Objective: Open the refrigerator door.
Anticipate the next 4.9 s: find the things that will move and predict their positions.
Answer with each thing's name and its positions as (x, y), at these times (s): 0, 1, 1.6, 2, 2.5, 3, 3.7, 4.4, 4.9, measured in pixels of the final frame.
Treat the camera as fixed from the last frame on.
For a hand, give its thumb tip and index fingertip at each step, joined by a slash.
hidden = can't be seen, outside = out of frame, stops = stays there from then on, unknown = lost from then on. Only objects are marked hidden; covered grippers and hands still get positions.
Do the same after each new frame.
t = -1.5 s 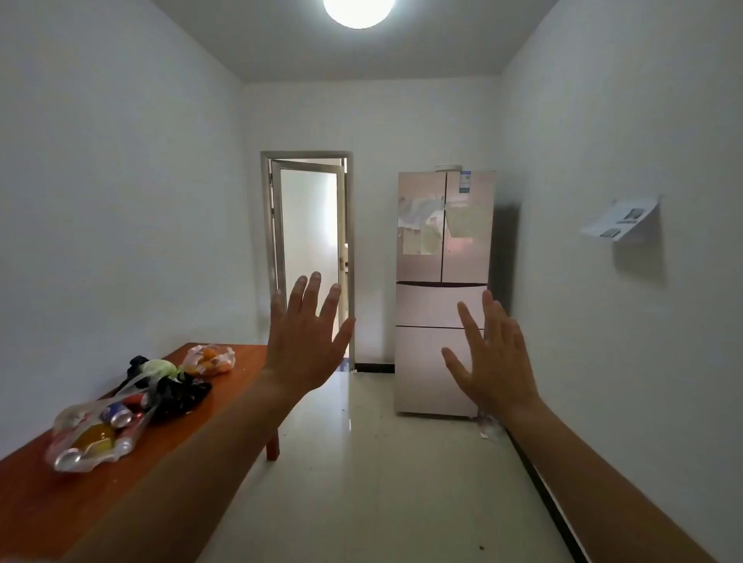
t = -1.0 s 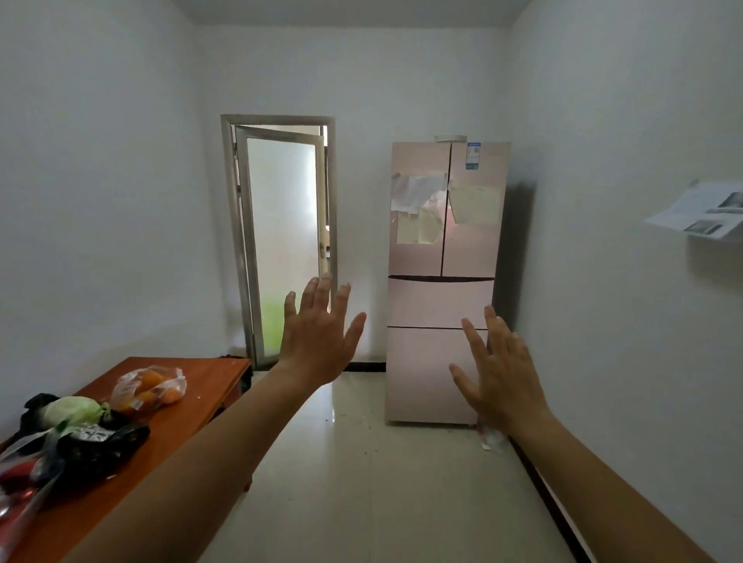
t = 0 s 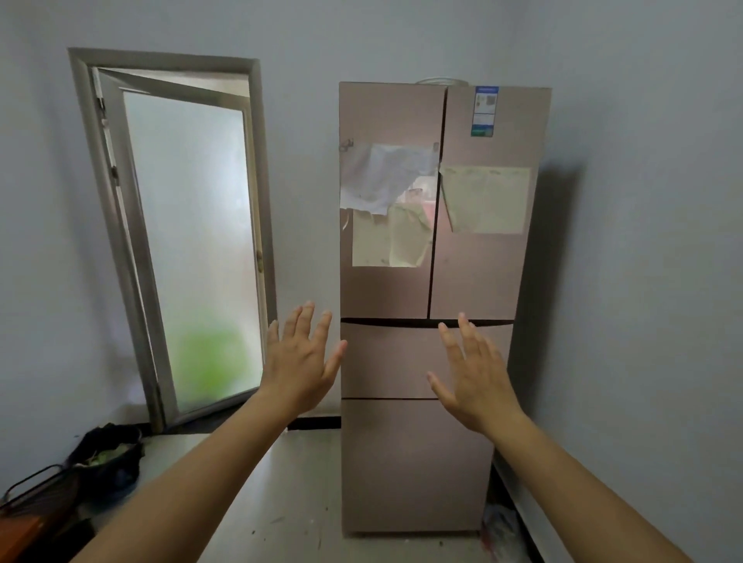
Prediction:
pink middle refrigerator door: (420, 362) (429, 344) (425, 360) (426, 360) (427, 361) (427, 350) stops
pink refrigerator door with blue sticker: (485, 205) (485, 205) (485, 205) (485, 205) (485, 205) (485, 205) (485, 205) (480, 231) (482, 238)
pink refrigerator door with torn papers: (390, 203) (390, 203) (390, 203) (390, 203) (390, 203) (390, 203) (390, 203) (405, 227) (405, 226)
left hand: (343, 341)/(327, 312) (360, 296)/(343, 304) (364, 333)/(345, 327) (376, 349)/(362, 346) (365, 342)/(354, 337) (379, 339)/(366, 321) (394, 281)/(380, 309) (395, 284)/(375, 316) (392, 281)/(374, 315)
right hand: (428, 372)/(444, 323) (400, 332)/(403, 324) (396, 337)/(402, 341) (410, 357)/(418, 348) (412, 356)/(412, 340) (430, 294)/(450, 275) (437, 281)/(454, 264) (447, 289)/(468, 315) (471, 303)/(483, 319)

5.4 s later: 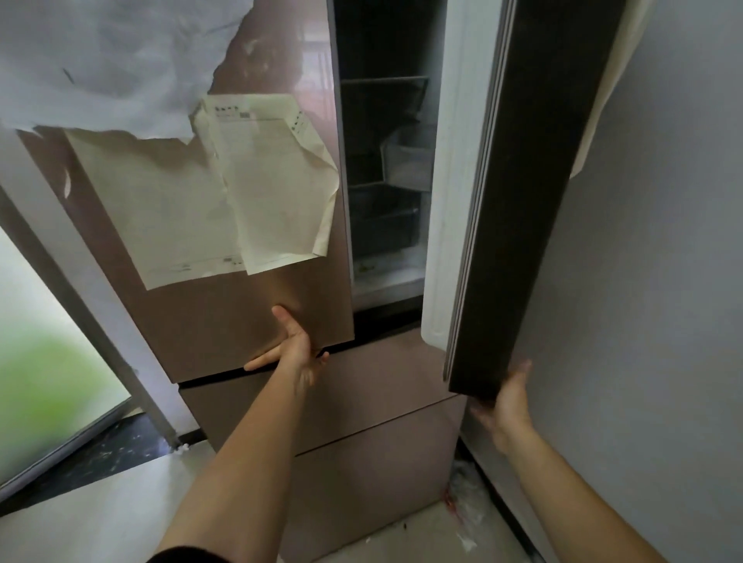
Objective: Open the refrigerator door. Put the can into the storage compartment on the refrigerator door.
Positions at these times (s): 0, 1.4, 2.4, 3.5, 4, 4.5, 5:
pink refrigerator door with blue sticker: (522, 174) (600, 182) stops
pink refrigerator door with torn papers: (203, 174) (205, 173) (44, 206) outside stops
left hand: (266, 302)/(246, 367) (267, 301)/(254, 356) (57, 503)/(147, 469) (226, 190)/(179, 131) (241, 201)/(210, 169) outside unknown
right hand: (516, 360)/(495, 360) (361, 271)/(376, 252) (243, 416)/(244, 393) (332, 259)/(337, 222) (313, 223)/(319, 191) (60, 389)/(121, 320) unknown

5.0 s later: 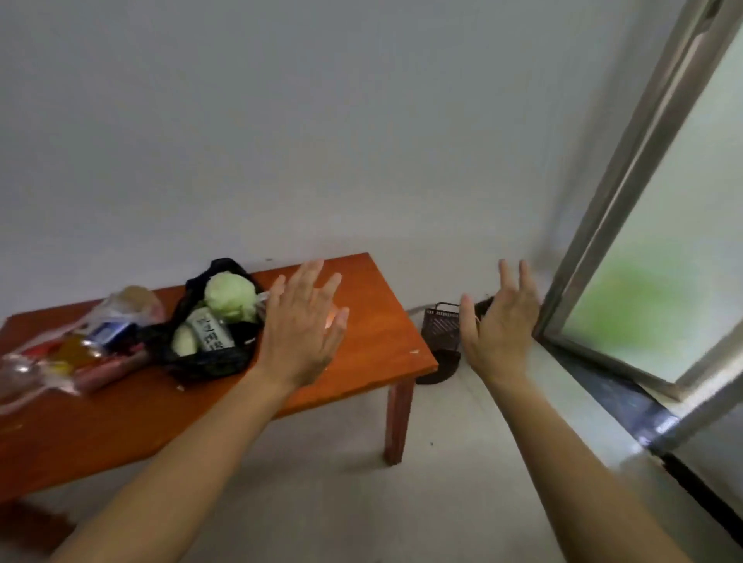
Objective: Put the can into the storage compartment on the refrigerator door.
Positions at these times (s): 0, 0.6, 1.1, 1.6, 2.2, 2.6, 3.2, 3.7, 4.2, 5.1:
blue soda can: (109, 334) (109, 334) (109, 334) (108, 334) (90, 327) (28, 327) (119, 297) (327, 456) outside outside
red cola can: hidden hidden hidden (126, 339) (114, 331) (86, 340) (151, 309) (346, 543) hidden outside
left hand: (342, 311)/(333, 281) (71, 297)/(63, 294) (51, 345)/(58, 343) (104, 342)/(89, 327) (85, 333)/(79, 316) (31, 321)/(23, 318) (110, 282)/(119, 280) (319, 457)/(343, 413) outside outside
right hand: (467, 296)/(505, 263) (196, 269)/(201, 254) (82, 338)/(85, 339) (136, 329)/(139, 308) (116, 314)/(121, 314) (93, 314)/(98, 330) (163, 298)/(167, 304) outside/(380, 558) unknown

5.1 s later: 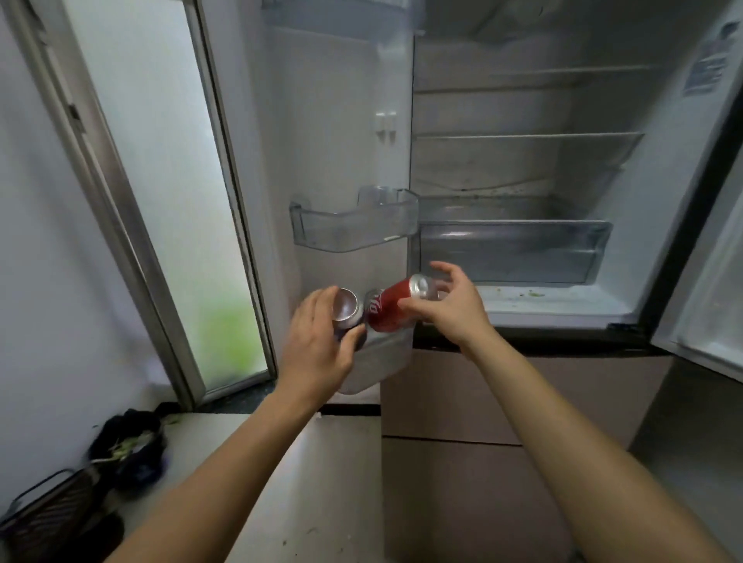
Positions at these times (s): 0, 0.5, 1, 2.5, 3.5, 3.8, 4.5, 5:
blue soda can: (347, 318) (346, 333) (342, 338) stops
red cola can: (401, 303) (388, 323) stops
left hand: (359, 330)/(337, 294) (357, 331)/(344, 314) (334, 384)/(311, 354) unknown
right hand: (399, 303)/(427, 264) (382, 319)/(383, 290) (399, 351)/(416, 308) unknown

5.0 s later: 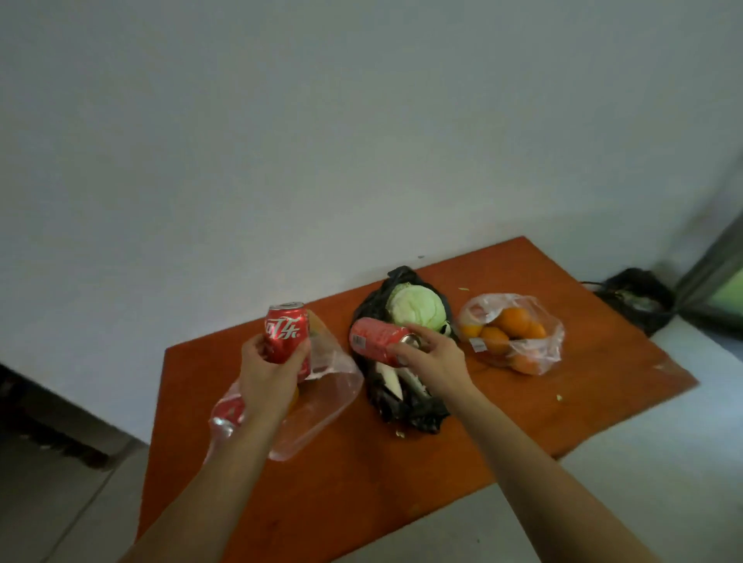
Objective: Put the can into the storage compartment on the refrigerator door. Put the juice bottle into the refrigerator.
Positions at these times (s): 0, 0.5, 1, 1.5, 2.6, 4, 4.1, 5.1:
red cola can: (287, 339) (731, 351) hidden hidden hidden hidden hidden hidden
red cola can: (383, 342) outside hidden hidden hidden hidden hidden hidden
left hand: (310, 341)/(270, 333) outside/(712, 295) unknown
right hand: (392, 346)/(402, 324) outside unknown

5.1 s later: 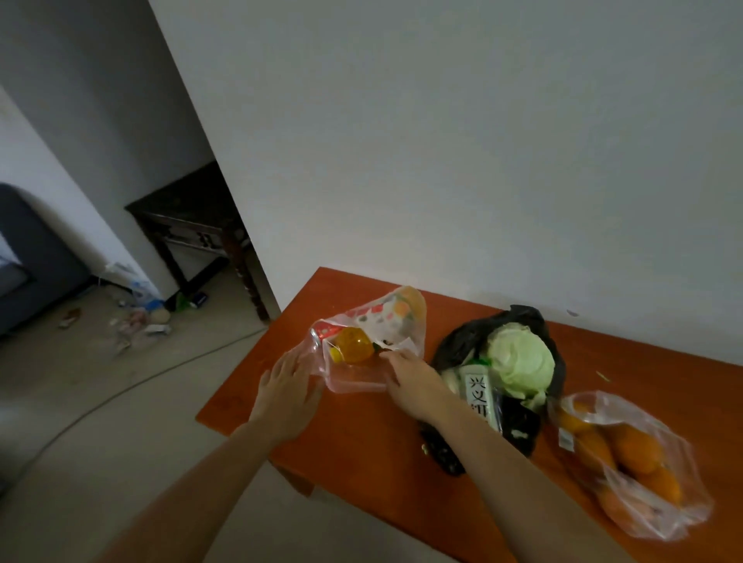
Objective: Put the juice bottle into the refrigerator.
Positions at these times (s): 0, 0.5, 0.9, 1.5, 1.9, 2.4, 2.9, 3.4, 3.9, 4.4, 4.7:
large orange juice bottle: (380, 326) (381, 320) (383, 329) (387, 328) (390, 326) (373, 310) (370, 302) (384, 262) (434, 275) outside hidden
clear plastic bag with red print: (369, 342) (364, 335) (372, 343) (372, 338) (372, 338) (360, 330) (344, 307) (366, 287) (366, 287) (366, 287) hidden
left hand: (324, 375)/(316, 344) (309, 337)/(311, 334) (307, 358)/(315, 350) (321, 352)/(317, 357) (307, 359)/(307, 364) (315, 344)/(313, 346) (319, 304)/(316, 308) (338, 246)/(352, 262) (385, 239)/(387, 255) (612, 269)/(584, 257) unknown
right hand: (388, 370)/(382, 350) (352, 343)/(348, 332) (352, 353)/(332, 322) (357, 355)/(334, 315) (357, 347)/(341, 317) (344, 285)/(363, 268) (343, 265)/(369, 253) (357, 211)/(395, 201) (389, 227)/(447, 216) unknown

